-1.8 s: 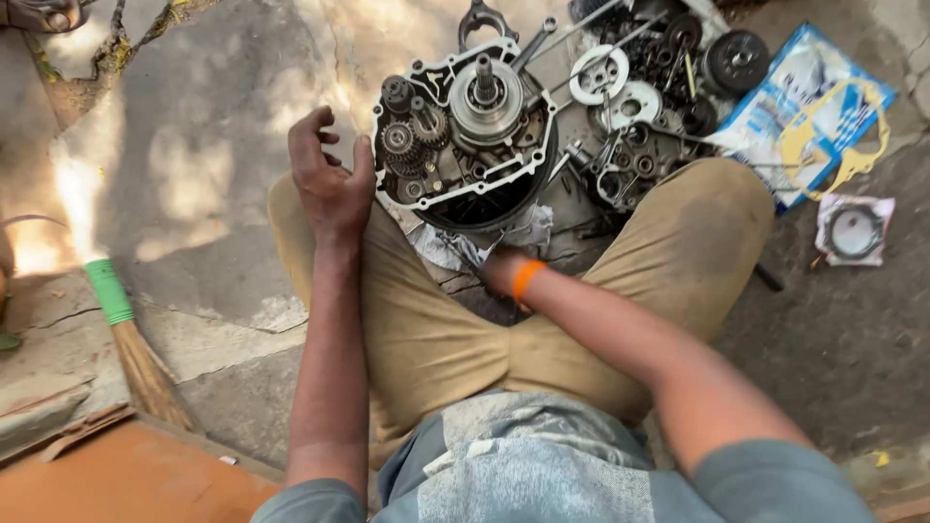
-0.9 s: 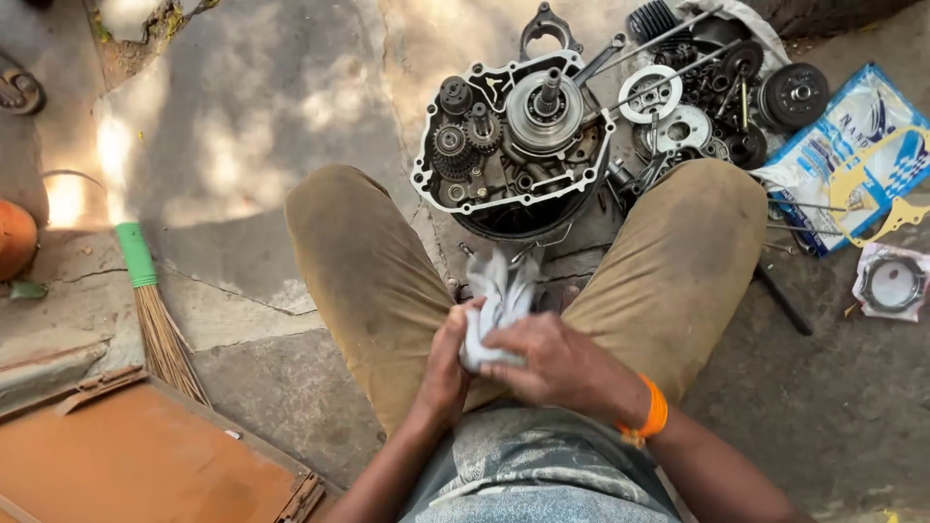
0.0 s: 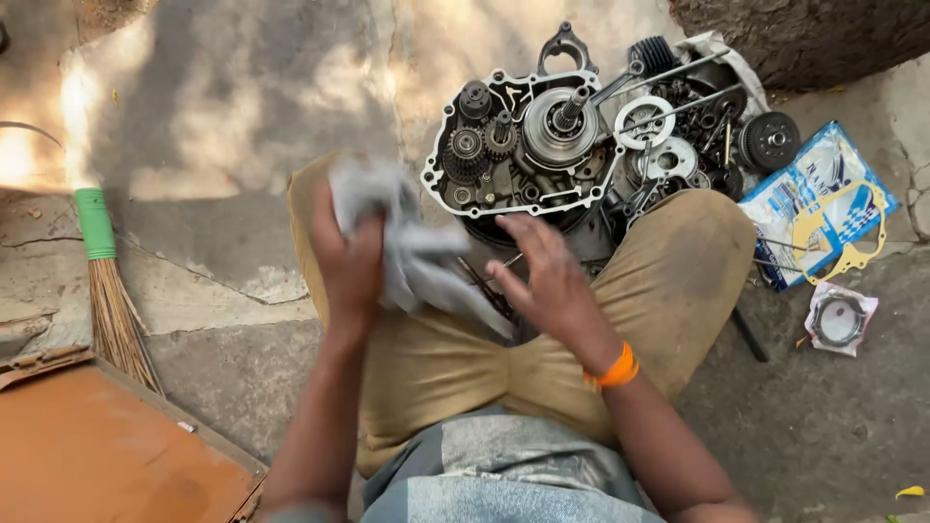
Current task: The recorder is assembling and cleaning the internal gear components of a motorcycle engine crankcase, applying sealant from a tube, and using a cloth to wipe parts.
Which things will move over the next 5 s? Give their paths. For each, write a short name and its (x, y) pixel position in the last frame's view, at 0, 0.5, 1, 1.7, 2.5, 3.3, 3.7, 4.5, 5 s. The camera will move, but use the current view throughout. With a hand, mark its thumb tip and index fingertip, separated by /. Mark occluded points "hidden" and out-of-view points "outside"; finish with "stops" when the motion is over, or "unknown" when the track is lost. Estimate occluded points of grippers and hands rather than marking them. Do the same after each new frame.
light grey cloth rag: (400, 240) (439, 149) (468, 238) (476, 296) (496, 220) (586, 272) (543, 275) stops
dark steel shaft with gear: (487, 288) (487, 288) (487, 288) (487, 288) (487, 288) (487, 288) (444, 263) (394, 232) (246, 116)
left hand: (371, 200)/(364, 169) (449, 113)/(453, 115) (487, 237)/(484, 231) (460, 259)/(493, 267) (423, 137)/(428, 135) (372, 122)/(369, 116) (336, 138)/(327, 137) (333, 126)/(325, 125) (344, 129)/(340, 132)
right hand: (488, 266)/(499, 209) (504, 239)/(510, 219) (498, 238)/(506, 212) (481, 302)/(477, 267) (553, 232)/(516, 205) (624, 254)/(634, 265) (445, 293)/(453, 304) (479, 314)/(482, 296) (463, 195)/(465, 177)

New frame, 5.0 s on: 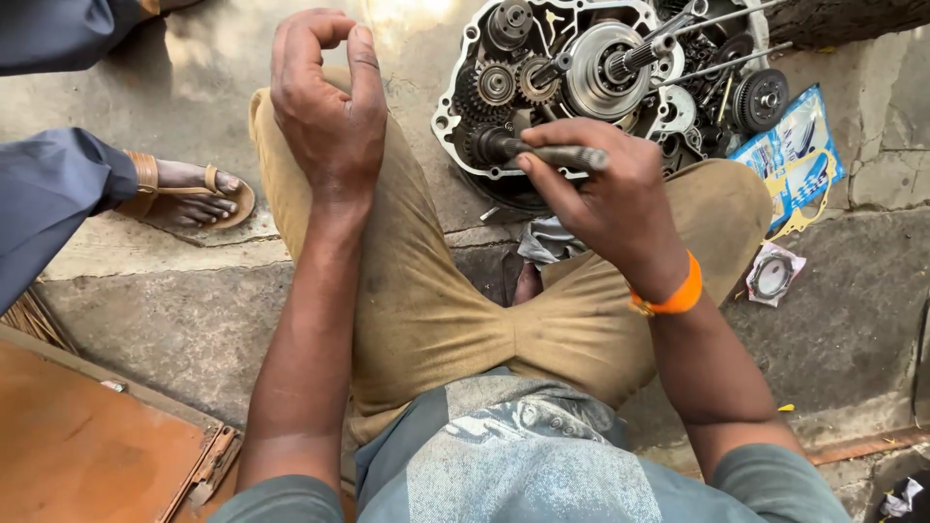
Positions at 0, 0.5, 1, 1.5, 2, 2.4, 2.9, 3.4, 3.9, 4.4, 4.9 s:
light grey cloth rag: (549, 241) (549, 241) (549, 241) (549, 241) (549, 241) (549, 241) (547, 242) (576, 224) (656, 218) (586, 116) (633, 161)
dark steel shaft with gear: (535, 151) (495, 138) (495, 131) hidden hidden hidden (485, 141) stops
left hand: (356, 32)/(349, 36) (358, 30)/(348, 35) (405, 55)/(400, 56) (527, 107)/(507, 161) (524, 121)/(461, 166) (526, 122)/(504, 156) (177, 138)/(341, 5) (598, 330)/(622, 259) (611, 23)/outside (561, 82)/(635, 48) (570, 77)/(637, 38)
right hand: (525, 156)/(535, 134) (473, 153)/(477, 127) (481, 155)/(476, 128) (591, 195)/(594, 184) (580, 204)/(586, 194) (577, 206)/(584, 196) (572, 255)/(572, 251) (550, 276)/(545, 261) (732, 217)/(743, 219) (567, 149)/(580, 106) (616, 184)/(634, 157)

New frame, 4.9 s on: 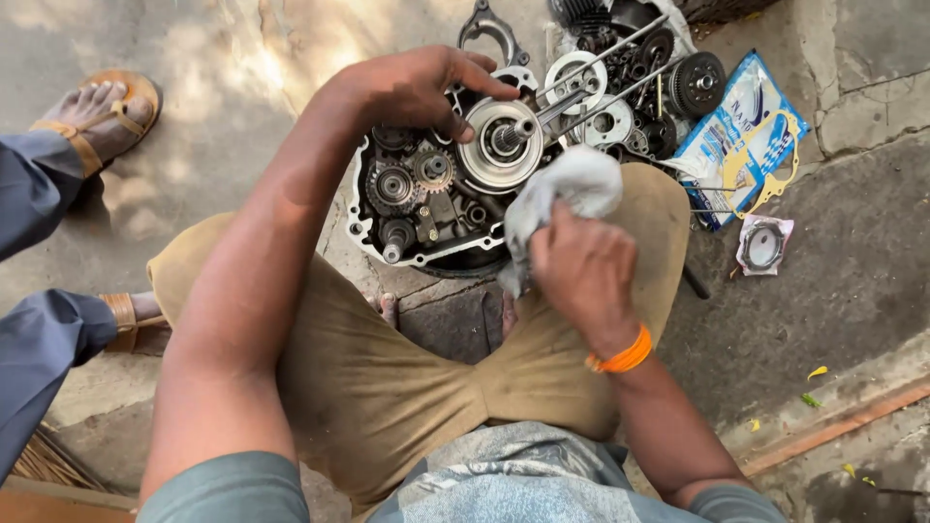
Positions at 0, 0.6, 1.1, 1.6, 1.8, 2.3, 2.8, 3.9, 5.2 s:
light grey cloth rag: (559, 196) (580, 177) (537, 179) (550, 120) (547, 125) (594, 343) (789, 394) (823, 402) (609, 405)
left hand: (468, 145)/(519, 91) (466, 149)/(514, 99) (440, 130)/(454, 60) (461, 141)/(464, 68) (459, 136)/(458, 64) (450, 120)/(454, 52) (625, 502)/(600, 369) (783, 522)/(771, 409) (505, 360)/(502, 347)
right hand: (545, 228)/(555, 196) (597, 169)/(617, 168) (486, 79)/(467, 119) (509, 179)/(558, 131) (508, 187)/(533, 147) (683, 310)/(670, 299) (580, 407)/(573, 370) (830, 391)/(867, 382) (634, 336)/(627, 337)

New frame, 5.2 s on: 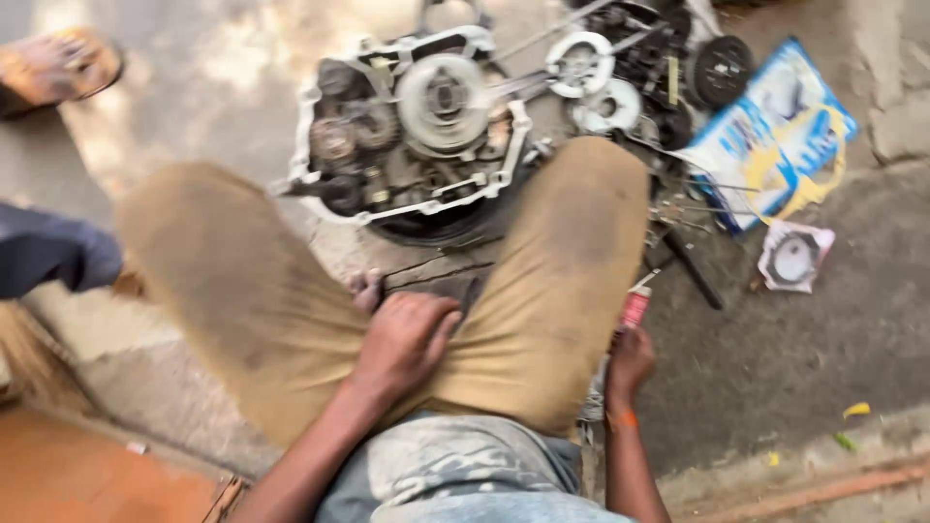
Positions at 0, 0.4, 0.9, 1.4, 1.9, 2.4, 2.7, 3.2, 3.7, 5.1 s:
red and white sealant tube: (634, 309) (500, 306) (411, 293) (420, 296) (430, 291) (447, 257) (430, 264) (433, 261) (433, 211) (432, 193)
left hand: (453, 317)/(451, 304) (444, 300)/(465, 260) (380, 283)/(396, 263) (381, 275)/(403, 256) (400, 281)/(398, 282) (394, 270)/(388, 254) (418, 283)/(419, 248) (420, 279)/(406, 239) (445, 265)/(431, 266) (479, 294)/(482, 296)
right hand: (628, 325)/(623, 326) (535, 313)/(521, 307) (434, 316)/(440, 293) (417, 307)/(424, 276) (433, 302)/(428, 279) (460, 268)/(448, 245) (449, 273)/(432, 258) (452, 274)/(438, 254) (449, 214)/(451, 186) (440, 198)/(436, 176)

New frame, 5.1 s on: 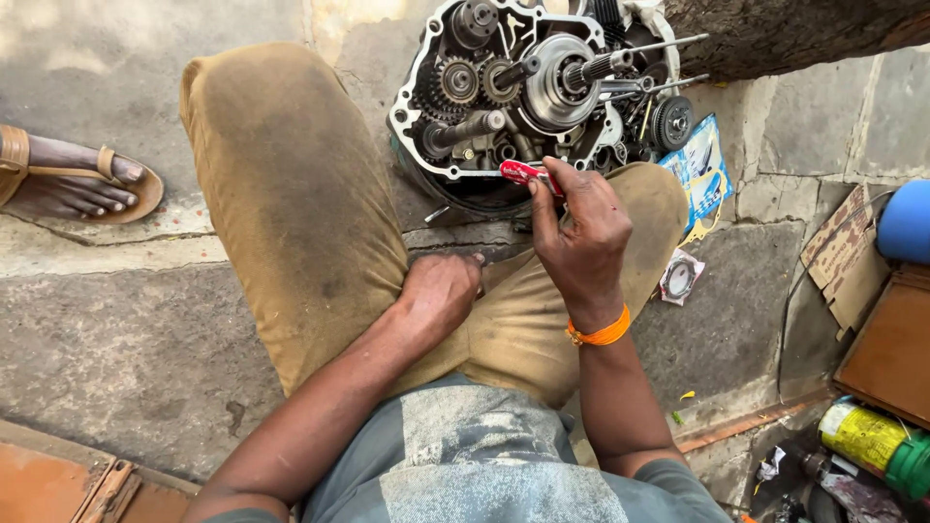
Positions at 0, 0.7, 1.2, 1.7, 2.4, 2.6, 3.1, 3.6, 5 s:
red and white sealant tube: (529, 174) (571, 189) (594, 191) (618, 170) (632, 151) (631, 141) (630, 123) (591, 192) (460, 238)
left hand: (460, 277)/(458, 279) (455, 283)/(455, 282) (446, 280)/(441, 281) (438, 285)/(415, 278) (433, 292)/(414, 287) (435, 291)/(423, 285) (426, 288)/(423, 285) (469, 298)/(444, 293) (473, 248)/(455, 260)
right hand: (534, 181)/(544, 160) (586, 192)/(600, 175) (611, 192)/(630, 173) (626, 178)/(647, 160) (641, 154)/(660, 136) (645, 143)/(662, 126) (641, 124)/(656, 108) (591, 223)/(607, 220) (505, 223)/(521, 178)

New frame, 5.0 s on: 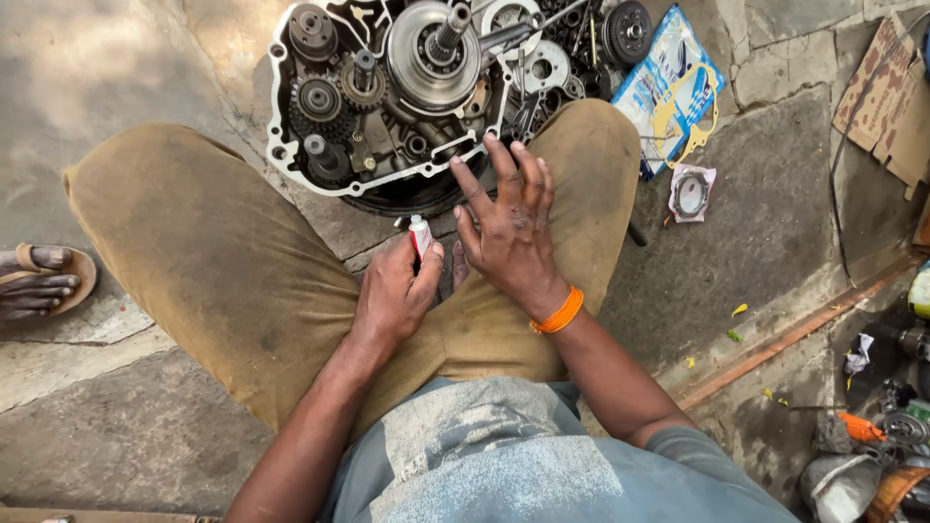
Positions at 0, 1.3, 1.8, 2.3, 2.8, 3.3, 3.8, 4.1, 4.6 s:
light grey cloth rag: hidden hidden (547, 341) (587, 293) (549, 280) (413, 272) (449, 260) (456, 263) (228, 372)
red and white sealant tube: (421, 240) (401, 280) (399, 265) (445, 282) (452, 297) (388, 330) (501, 331) (492, 343) outside
left hand: (436, 245)/(426, 261) (443, 266)/(433, 274) (439, 260)/(428, 280) (482, 288)/(470, 309) (490, 341)/(491, 310) (430, 335)/(434, 298) (463, 322)/(457, 319) (463, 334)/(457, 323) outside/(96, 483)
right hand: (459, 208)/(454, 160) (464, 238)/(468, 194) (559, 278)/(611, 265) (576, 316)/(639, 297) (532, 341)/(636, 249) (469, 270)/(452, 238) (446, 283)/(429, 218) (460, 285)/(422, 232) (480, 288)/(431, 300)

